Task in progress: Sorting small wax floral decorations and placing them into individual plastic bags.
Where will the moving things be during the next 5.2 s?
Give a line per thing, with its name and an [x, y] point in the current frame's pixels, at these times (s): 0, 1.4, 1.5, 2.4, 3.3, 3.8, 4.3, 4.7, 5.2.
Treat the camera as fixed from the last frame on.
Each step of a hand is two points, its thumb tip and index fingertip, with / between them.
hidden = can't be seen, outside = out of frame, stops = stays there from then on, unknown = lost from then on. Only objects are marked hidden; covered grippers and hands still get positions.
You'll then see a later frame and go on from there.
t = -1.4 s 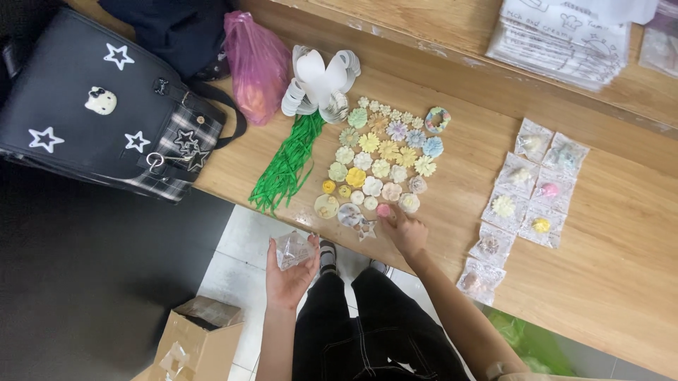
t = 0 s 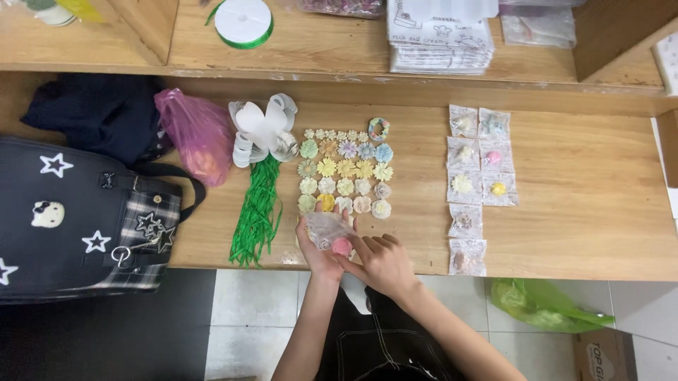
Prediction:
pink wax flower: [341, 246] [337, 250] [340, 250] [347, 251] [351, 244] [356, 224] [355, 215] [351, 214] [371, 234]
small printed plastic bag: [328, 232] [333, 241] [336, 242] [344, 249] [352, 237] [352, 227] [356, 221] [350, 220] [380, 243]
left hand: [301, 219]/[320, 203] [320, 238]/[344, 232] [323, 237]/[346, 232] [328, 233]/[335, 227] [332, 224]/[340, 202] [345, 226]/[344, 200] [352, 219]/[348, 199] [344, 215]/[340, 192] [348, 234]/[347, 209]
right hand: [340, 257]/[351, 238] [352, 256]/[347, 236] [355, 254]/[344, 232] [361, 265]/[363, 247] [363, 256]/[379, 259] [367, 259]/[376, 233] [374, 265]/[364, 235] [391, 246]/[390, 230] [399, 243]/[398, 237]

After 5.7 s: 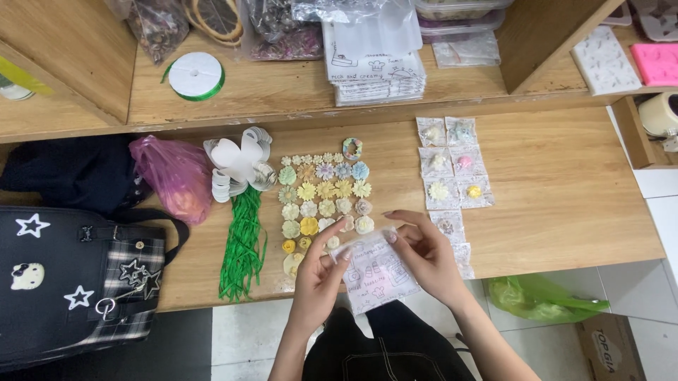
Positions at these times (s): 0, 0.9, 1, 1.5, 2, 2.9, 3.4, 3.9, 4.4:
pink wax flower: [382, 279] [381, 269] [383, 264] [391, 243] [431, 251] [483, 221] [483, 228] stops
small printed plastic bag: [374, 272] [382, 258] [380, 227] [387, 248] [428, 251] [484, 219] [484, 226] stops
left hand: [349, 255]/[346, 225] [346, 245]/[340, 218] [336, 233]/[325, 218] [362, 245]/[368, 233] [414, 255]/[415, 242] [404, 251]/[402, 244] [408, 245]/[403, 236] [411, 137]/[411, 98] [374, 104]/[385, 80]
right hand: [394, 240]/[393, 217] [394, 245]/[397, 221] [402, 232]/[410, 210] [418, 229]/[418, 227] [440, 244]/[446, 249] [492, 229]/[488, 233] [497, 232]/[514, 233] [467, 204]/[468, 196] [407, 215]/[410, 206]

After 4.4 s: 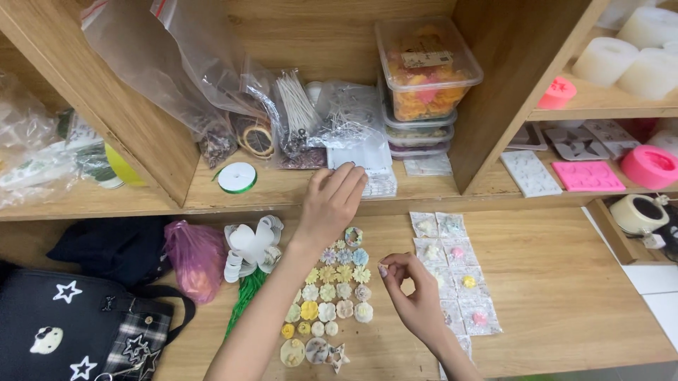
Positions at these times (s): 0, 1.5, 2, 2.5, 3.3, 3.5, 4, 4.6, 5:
small printed plastic bag: [358, 164] [353, 275] [375, 299] [377, 295] [373, 289] [376, 290] [382, 291] [365, 314] [352, 336]
left hand: [356, 191]/[362, 176] [345, 283]/[337, 268] [370, 300]/[372, 288] [381, 305]/[379, 293] [371, 291]/[339, 270] [398, 308]/[364, 268] [385, 312]/[367, 272] [361, 324]/[350, 280] [348, 341]/[339, 293]
right hand: [383, 271]/[385, 264] [367, 295]/[375, 265] [393, 292]/[416, 257] [399, 297]/[404, 274] [410, 297]/[410, 274] [403, 302]/[398, 290] [395, 313]/[394, 304] [376, 319]/[377, 303] [359, 336]/[366, 330]

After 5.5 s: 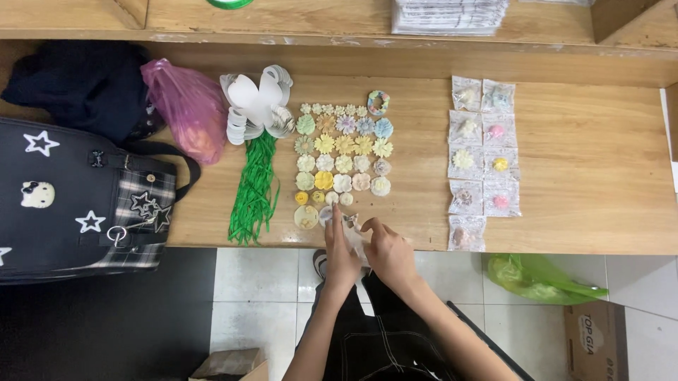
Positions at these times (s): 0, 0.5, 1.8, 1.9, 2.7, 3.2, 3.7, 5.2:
small cream wax flower: [346, 199] [346, 199] [346, 199] [346, 199] [334, 229] [329, 219] [332, 199] [362, 209]
small printed plastic bag: [355, 242] [354, 244] [294, 260] [287, 265] [286, 250] [309, 194] [321, 186] [361, 212]
left hand: [354, 249]/[334, 205] [349, 253]/[327, 213] [265, 253]/[288, 245] [257, 263]/[279, 250] [250, 250]/[269, 234] [272, 181]/[285, 154] [282, 171]/[291, 135] [351, 195]/[375, 166]
right hand: [370, 246]/[367, 228] [368, 242]/[369, 236] [349, 218]/[350, 201] [348, 219]/[351, 201] [338, 238]/[341, 220] [332, 235]/[336, 205] [338, 216]/[346, 201] [396, 231]/[389, 202]

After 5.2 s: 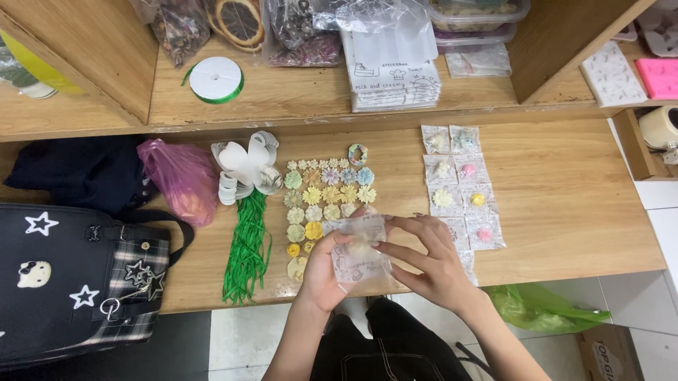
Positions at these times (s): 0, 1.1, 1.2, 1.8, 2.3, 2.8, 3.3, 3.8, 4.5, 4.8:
small cream wax flower: [359, 248] hidden hidden hidden hidden [392, 228] [410, 243] [443, 253] [481, 262] [479, 256]
small printed plastic bag: [358, 251] [384, 255] [390, 256] [391, 265] [396, 260] [384, 238] [404, 247] [441, 255] [480, 262] [478, 256]
left hand: [347, 236]/[366, 208] [354, 241]/[361, 233] [357, 240]/[355, 213] [358, 237]/[368, 238] [362, 244]/[346, 218] [364, 237]/[372, 224] [392, 245]/[397, 236] [429, 248]/[431, 241] [414, 247]/[410, 244] [417, 249]/[411, 246]
right hand: [392, 264]/[383, 239] [406, 234]/[403, 225] [408, 231]/[404, 217] [411, 239]/[405, 241] [410, 244]/[426, 226] [407, 251]/[415, 237] [422, 235]/[426, 239] [455, 243]/[450, 242] [494, 269]/[492, 272] [491, 263]/[489, 265]

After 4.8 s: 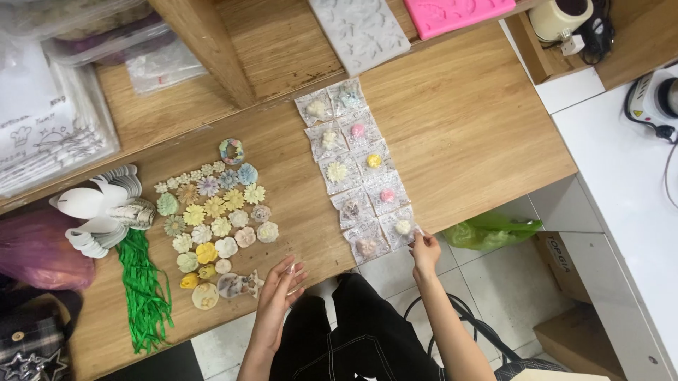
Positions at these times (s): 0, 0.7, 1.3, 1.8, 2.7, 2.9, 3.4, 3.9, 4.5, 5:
small cream wax flower: [403, 226] hidden hidden hidden [407, 249] stops
small printed plastic bag: [400, 228] hidden hidden hidden [404, 249] stops
small printed plastic bag: hidden [43, 119] [45, 130] [169, 245] [259, 313] [262, 297] [256, 321] [274, 331] [242, 314] [248, 300]
left hand: [288, 269]/[294, 260] [228, 289]/[237, 276] [197, 317]/[202, 302] [108, 367]/[126, 317] [209, 363]/[217, 340] [221, 330]/[225, 309] [228, 340]/[235, 328] [234, 349]/[240, 333] [217, 323]/[222, 315] [245, 324]/[222, 295]
right hand: [417, 230]/[418, 231] [289, 219]/[286, 209] outside [99, 315]/[99, 298] [250, 318]/[284, 257] [259, 312]/[277, 270] [235, 347]/[218, 324] [281, 317]/[279, 304] [229, 335]/[230, 325] [233, 336]/[234, 326]

